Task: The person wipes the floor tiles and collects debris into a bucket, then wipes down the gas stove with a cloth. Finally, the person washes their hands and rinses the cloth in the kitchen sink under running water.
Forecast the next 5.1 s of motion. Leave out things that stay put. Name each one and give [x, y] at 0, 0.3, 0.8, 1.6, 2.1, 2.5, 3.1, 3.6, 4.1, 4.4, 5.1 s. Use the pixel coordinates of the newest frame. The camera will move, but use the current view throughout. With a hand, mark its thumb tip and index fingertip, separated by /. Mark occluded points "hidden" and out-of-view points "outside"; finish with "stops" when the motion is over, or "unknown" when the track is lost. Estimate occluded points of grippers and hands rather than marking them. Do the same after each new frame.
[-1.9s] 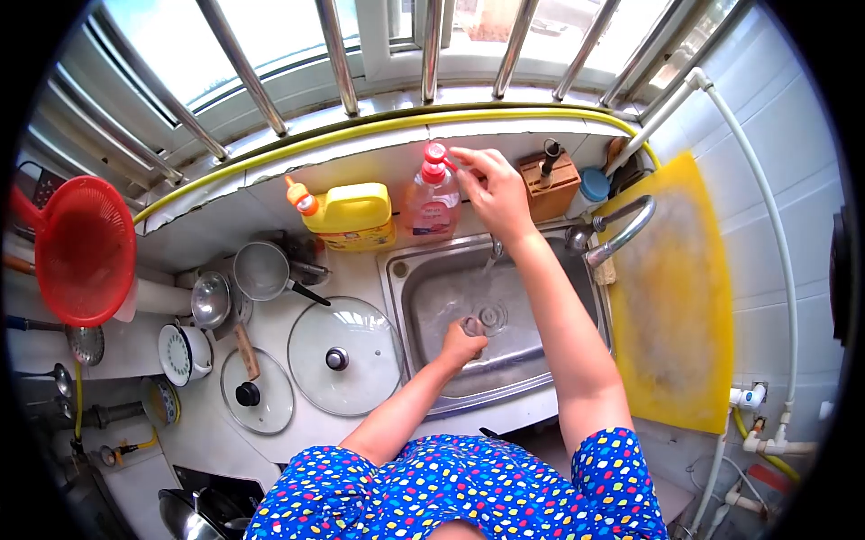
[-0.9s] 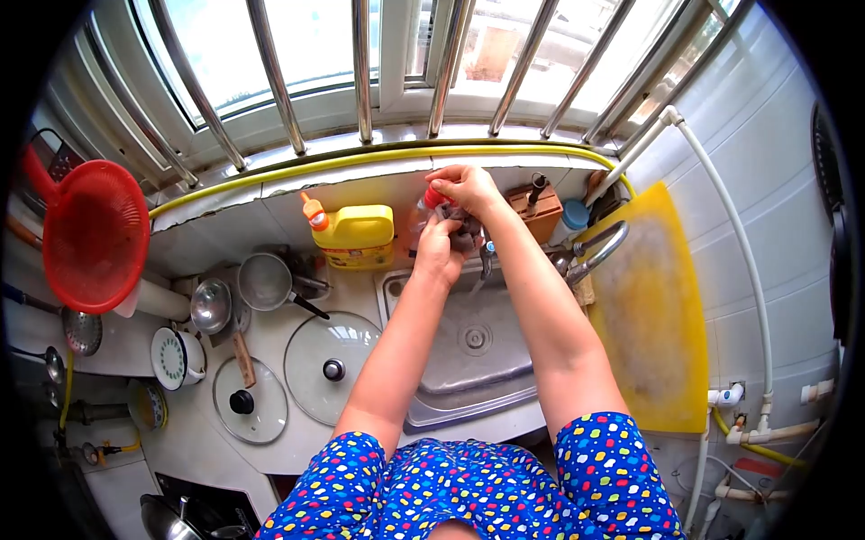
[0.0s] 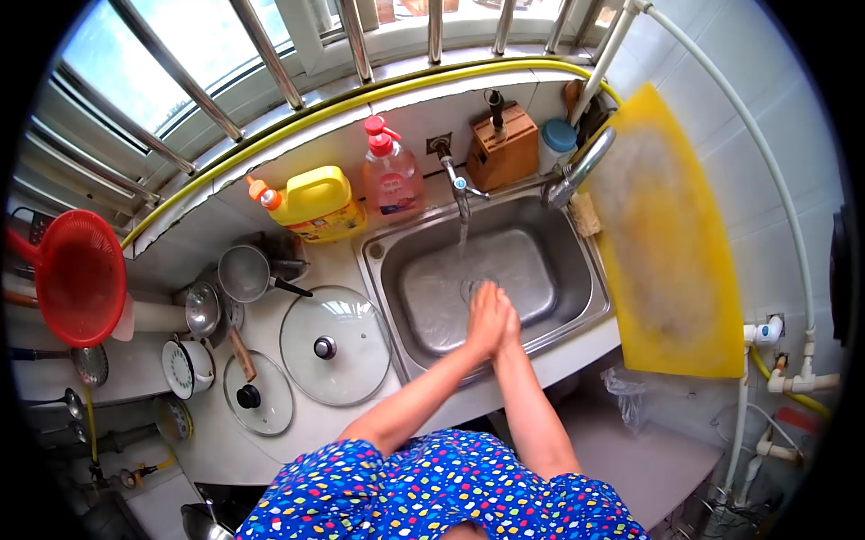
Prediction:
left hand: [501, 303]/[490, 280] [499, 307]/[493, 290] [492, 289]/[483, 274] [491, 297]/[486, 273] [485, 276]/[478, 262] [491, 294]/[482, 273] [483, 291]/[479, 276] [489, 309]/[492, 292] [497, 309]/[495, 287] [497, 306]/[495, 288] [486, 288]/[484, 272]
right hand: [503, 288]/[483, 286] [499, 290]/[486, 289] [501, 289]/[484, 288] [493, 279]/[473, 281] [484, 283]/[476, 272] [489, 285]/[475, 275] [489, 290]/[474, 282] [499, 285]/[495, 279] [499, 285]/[487, 279] [504, 283]/[496, 279] [492, 294]/[480, 284]

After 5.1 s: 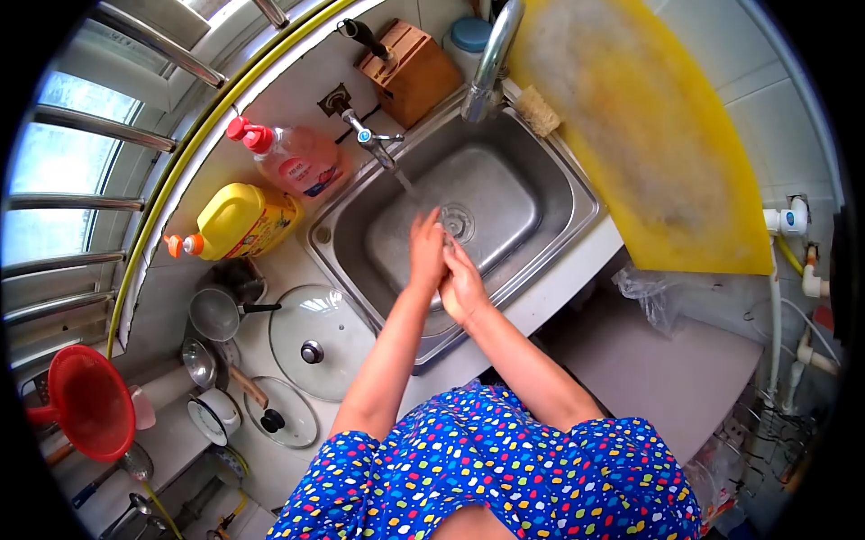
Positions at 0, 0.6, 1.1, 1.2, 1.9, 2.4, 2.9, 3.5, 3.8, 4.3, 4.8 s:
small mauve-grey cloth: [447, 243] [461, 256] [462, 260] [453, 257] [444, 248] [426, 249] [429, 248] [464, 257] [459, 242] [458, 244] [427, 271]
left hand: [446, 232]/[441, 214] [458, 262]/[454, 236] [463, 263]/[460, 242] [462, 259]/[461, 247] [419, 224]/[441, 228] [369, 232]/[388, 230] [404, 245]/[402, 243] [474, 255]/[464, 260] [451, 230]/[451, 228] [456, 246]/[452, 231] [419, 257]/[420, 256]
right hand: [451, 239]/[439, 230] [459, 232]/[452, 226] [461, 226]/[453, 214] [458, 228]/[436, 222] [441, 250]/[451, 231] [482, 246]/[474, 238] [464, 246]/[465, 230] [463, 230]/[452, 239] [463, 226]/[451, 225] [461, 217]/[452, 221] [411, 161]/[404, 131]

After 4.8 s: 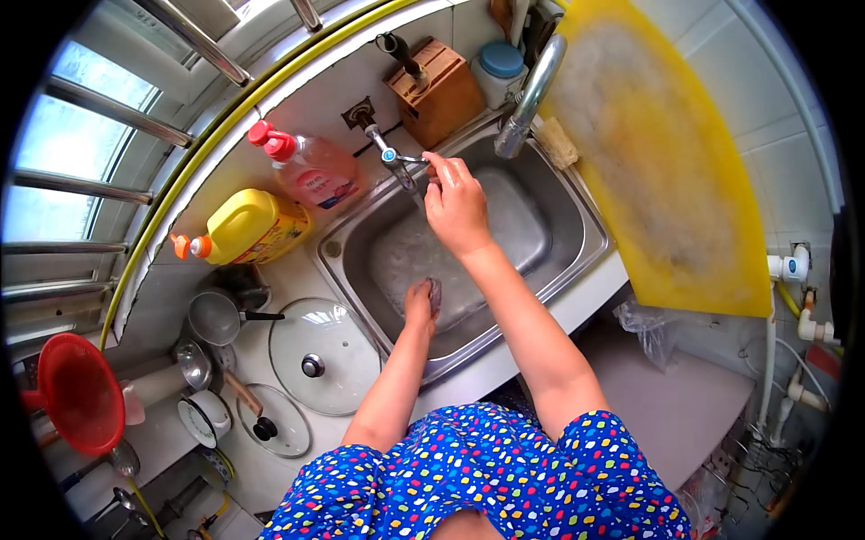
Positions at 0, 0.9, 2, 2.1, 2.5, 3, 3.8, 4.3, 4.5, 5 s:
small mauve-grey cloth: [434, 293] hidden hidden [457, 285] [471, 282] [451, 262] [460, 284] [463, 277] [456, 251] [463, 257]
left hand: [428, 279]/[428, 277] [463, 256]/[461, 246] [449, 257]/[445, 243] [451, 258]/[451, 245] [475, 276]/[474, 266] [434, 245]/[428, 252] [447, 250]/[451, 249] [454, 266]/[448, 261] [469, 273]/[465, 262] [467, 258]/[459, 256]
right hand: [435, 186]/[431, 155] [472, 255]/[461, 246] [457, 263]/[444, 256] [463, 261]/[452, 249] [473, 253]/[448, 251] [475, 247]/[461, 246] [490, 249]/[492, 245] [478, 252]/[477, 252] [484, 241]/[477, 247] [485, 250]/[469, 259]

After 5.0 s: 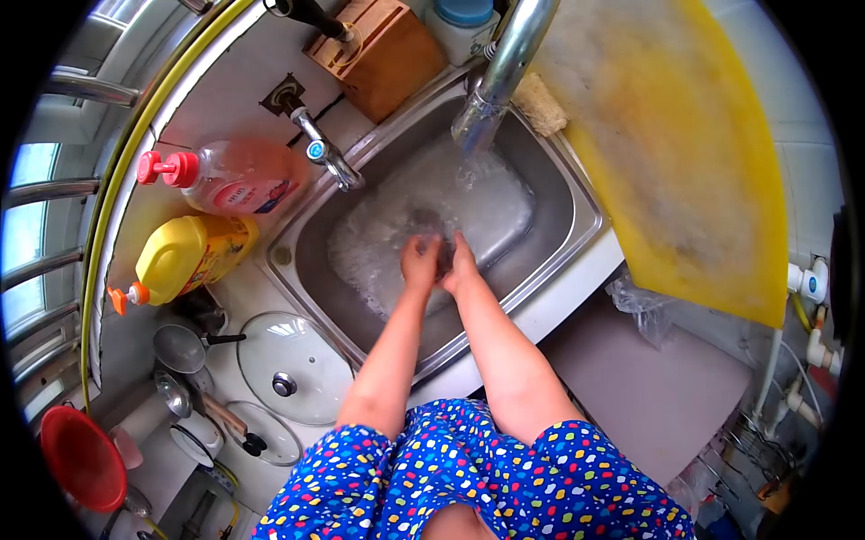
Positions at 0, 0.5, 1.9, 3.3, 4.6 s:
small mauve-grey cloth: [434, 239] [420, 259] [426, 275] [436, 235] [416, 231]
left hand: [438, 242]/[429, 239] [408, 236]/[410, 235] [430, 268]/[429, 251] [419, 271]/[415, 259] [343, 255]/[341, 258]
right hand: [458, 229]/[441, 239] [428, 247]/[416, 240] [435, 249]/[410, 245] [446, 262]/[432, 248] [496, 192]/[495, 184]

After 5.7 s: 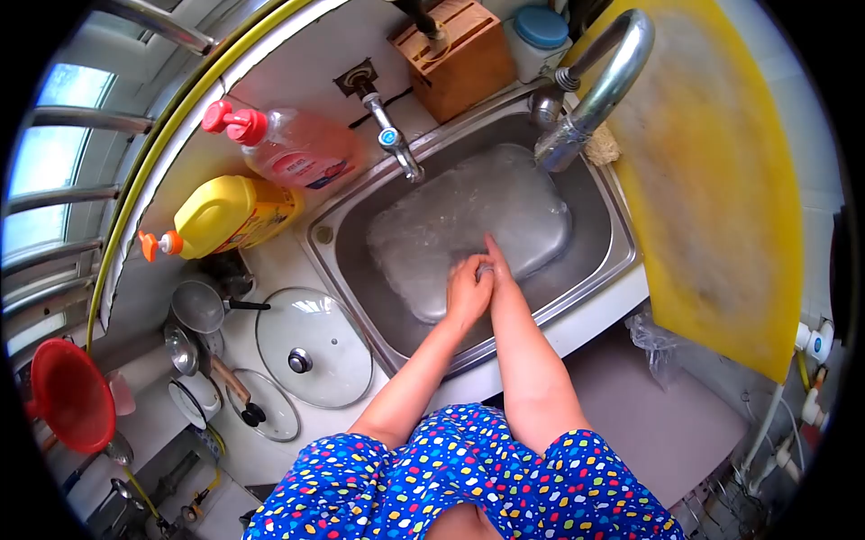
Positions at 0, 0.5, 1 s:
small mauve-grey cloth: [482, 269] [466, 275] [451, 249]
left hand: [487, 269]/[486, 259] [459, 239]/[458, 250] [435, 259]/[439, 248]
right hand: [481, 232]/[466, 241] [474, 243]/[463, 249] [474, 253]/[476, 254]

